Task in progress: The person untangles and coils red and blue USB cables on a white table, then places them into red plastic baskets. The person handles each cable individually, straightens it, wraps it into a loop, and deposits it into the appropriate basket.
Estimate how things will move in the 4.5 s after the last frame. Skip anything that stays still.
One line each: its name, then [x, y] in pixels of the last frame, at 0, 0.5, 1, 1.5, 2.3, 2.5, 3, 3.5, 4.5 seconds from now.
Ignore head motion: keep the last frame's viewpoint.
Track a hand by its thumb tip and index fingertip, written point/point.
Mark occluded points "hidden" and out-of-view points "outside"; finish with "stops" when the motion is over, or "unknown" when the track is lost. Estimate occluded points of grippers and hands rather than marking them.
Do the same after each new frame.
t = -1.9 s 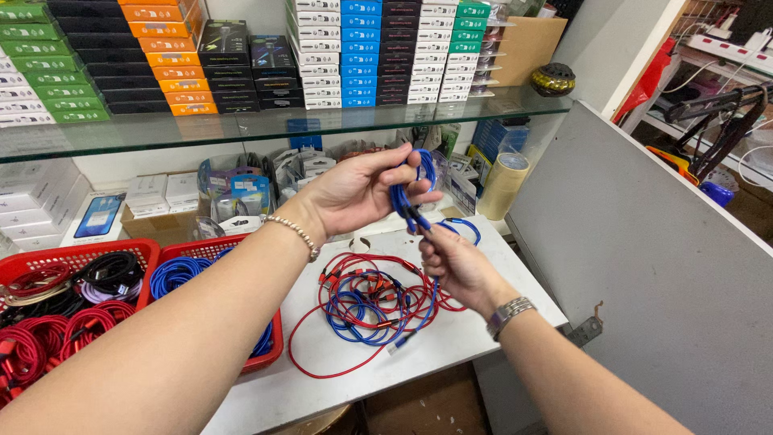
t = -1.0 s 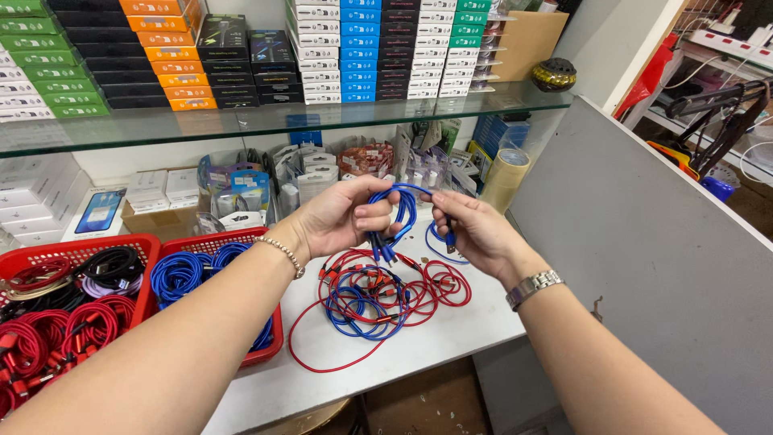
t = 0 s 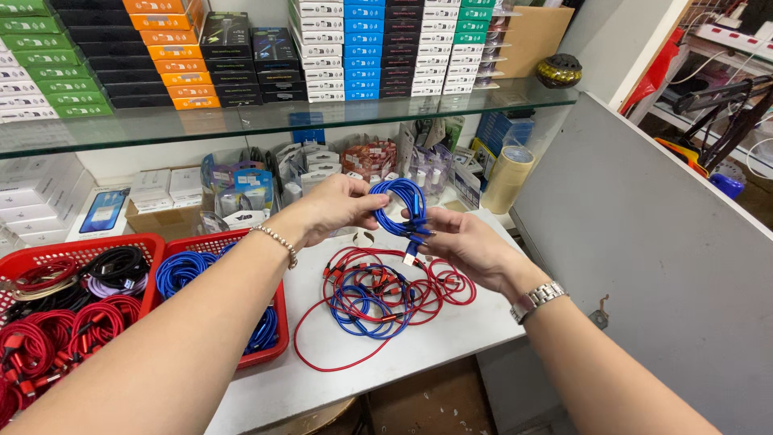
blue braided USB cable: [400, 209] [413, 219] [393, 227] [275, 265] [180, 324] [185, 325] [174, 330] stops
blue braided USB cable: [459, 233] [459, 233] [459, 233] [459, 233] [459, 233] [459, 233] [459, 233] [459, 233] [446, 221]
left hand: [387, 201]/[386, 210] [394, 212]/[400, 217] [383, 220]/[383, 224] [261, 262]/[245, 258] [165, 327]/[145, 330] [166, 333]/[146, 331] [221, 260]/[211, 260] [385, 237]/[387, 235] [415, 229]/[418, 241]
right hand: [424, 238]/[407, 219] [433, 222]/[425, 217] [407, 225]/[400, 214] [295, 255]/[292, 244] [201, 314]/[193, 298] [208, 317]/[201, 301] [238, 279]/[238, 279] [387, 241]/[385, 245] [427, 242]/[425, 232]

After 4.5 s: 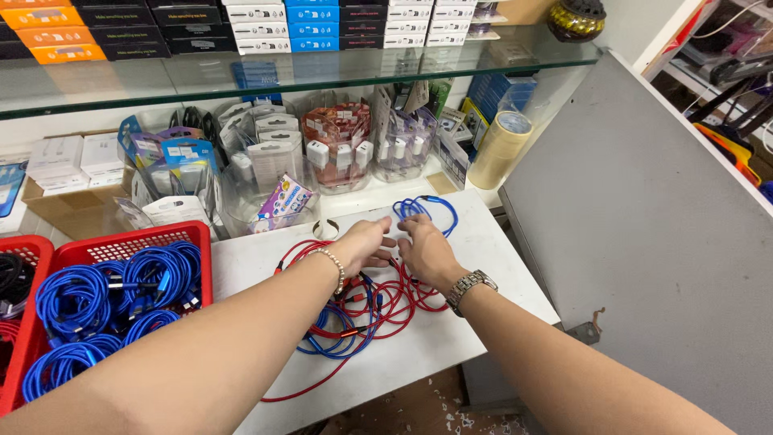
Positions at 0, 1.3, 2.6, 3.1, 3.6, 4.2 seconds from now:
blue braided USB cable: [425, 213] [357, 222] [340, 212] [364, 238] [337, 213] [352, 228]
left hand: [387, 220]/[392, 232] [332, 211]/[330, 234] [327, 214]/[325, 210] [345, 249]/[358, 245] [294, 183]/[316, 184] [299, 205]/[319, 216]
right hand: [400, 240]/[399, 225] [362, 236]/[358, 242] [346, 272]/[347, 236] [395, 188]/[377, 207] [419, 264]/[422, 281] [401, 219]/[384, 231]

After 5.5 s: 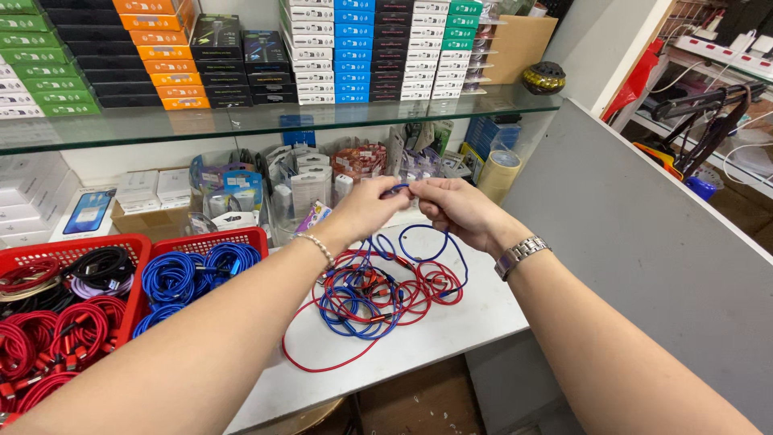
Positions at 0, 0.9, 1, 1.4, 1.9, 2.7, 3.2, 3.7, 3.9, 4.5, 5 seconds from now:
blue braided USB cable: [417, 230] [395, 188] [390, 185] [400, 175] [391, 178] [378, 217] [423, 212] [408, 207] [415, 190] [416, 205] [403, 214]
left hand: [403, 195]/[404, 194] [372, 181]/[360, 178] [368, 207]/[357, 207] [380, 248]/[354, 257] [396, 252]/[362, 256] [378, 190]/[377, 205] [377, 239]/[383, 238] [413, 220]/[406, 198] [387, 187]/[394, 197] [407, 202]/[407, 206] [390, 204]/[388, 200]
right hand: [412, 183]/[413, 198] [407, 189]/[385, 198] [412, 188]/[388, 193] [419, 178]/[406, 182] [403, 183]/[399, 189] [387, 212]/[382, 223] [460, 188]/[458, 192] [419, 194]/[423, 205] [441, 197]/[427, 210] [430, 205]/[419, 218] [431, 244]/[416, 252]

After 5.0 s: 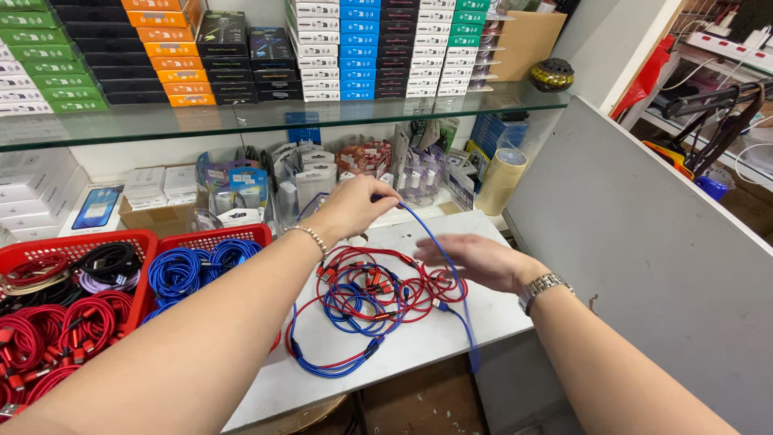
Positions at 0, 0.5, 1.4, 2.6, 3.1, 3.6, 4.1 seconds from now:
blue braided USB cable: [408, 211] [427, 206] [411, 200] [367, 215] [365, 205] [391, 211] [393, 203]
left hand: [395, 202]/[394, 198] [361, 187]/[366, 194] [375, 203]/[381, 217] [375, 173]/[390, 176] [366, 156]/[385, 156] [396, 212]/[407, 233] [393, 150]/[409, 160]
right hand: [437, 243]/[421, 250] [493, 249]/[494, 240] [445, 200]/[435, 208] [372, 255]/[358, 281] [356, 287]/[345, 301] [440, 178]/[436, 195] [393, 232]/[375, 237]

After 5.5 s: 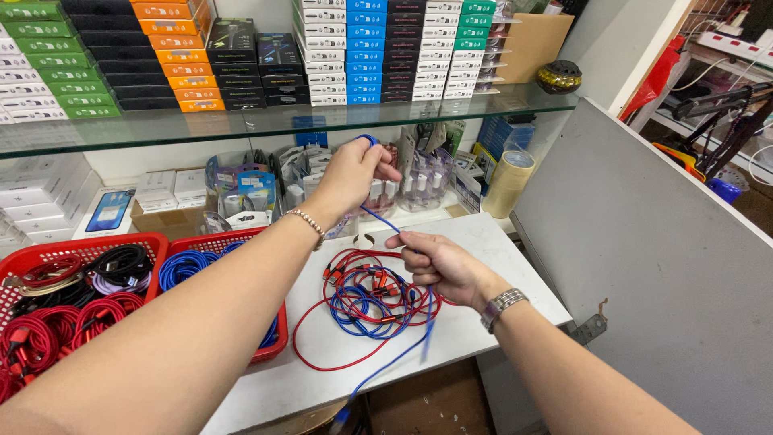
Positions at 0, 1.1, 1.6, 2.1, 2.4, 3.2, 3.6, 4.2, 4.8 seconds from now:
blue braided USB cable: [378, 217] [387, 194] [382, 235] [366, 215] [392, 215] [387, 229] [386, 195] [378, 237] [389, 204]
left hand: [383, 147]/[393, 160] [342, 186]/[347, 198] [354, 233]/[349, 244] [352, 187]/[353, 194] [376, 187]/[388, 197] [400, 207]/[393, 241] [377, 158]/[392, 170] [393, 215]/[388, 248] [395, 162]/[406, 177]
right hand: [405, 232]/[390, 245] [471, 192]/[417, 203] [493, 178]/[486, 175] [429, 221]/[416, 219] [425, 191]/[416, 200] [438, 201]/[425, 213] [412, 243]/[399, 249] [424, 215]/[422, 227] [384, 241]/[374, 242]

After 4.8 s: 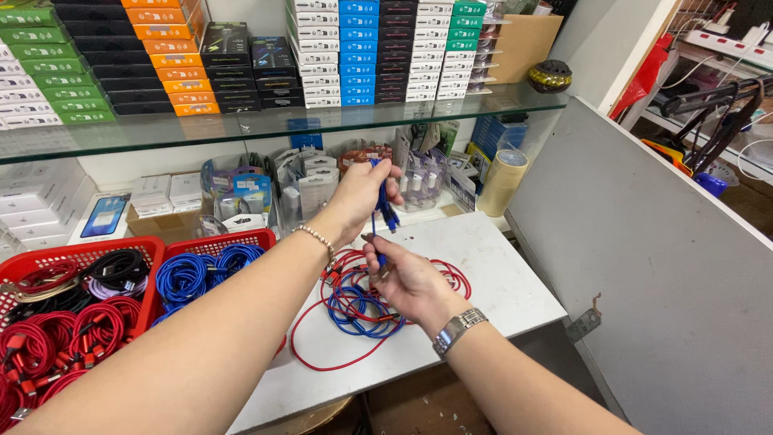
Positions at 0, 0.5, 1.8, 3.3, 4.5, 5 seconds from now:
blue braided USB cable: [383, 202] [379, 207] [415, 227] [222, 295] [234, 288] [234, 288]
red braided USB cable: [356, 275] [356, 275] [356, 275] [356, 275] [383, 267] [394, 252]
left hand: [388, 160]/[399, 175] [387, 187]/[383, 206] [422, 218]/[426, 214] [212, 302]/[204, 302] [324, 258]/[323, 259] [377, 227]/[375, 229]
right hand: [378, 238]/[369, 240] [388, 221]/[379, 222] [422, 220]/[427, 213] [260, 272]/[255, 272] [377, 314]/[386, 308] [387, 223]/[385, 229]

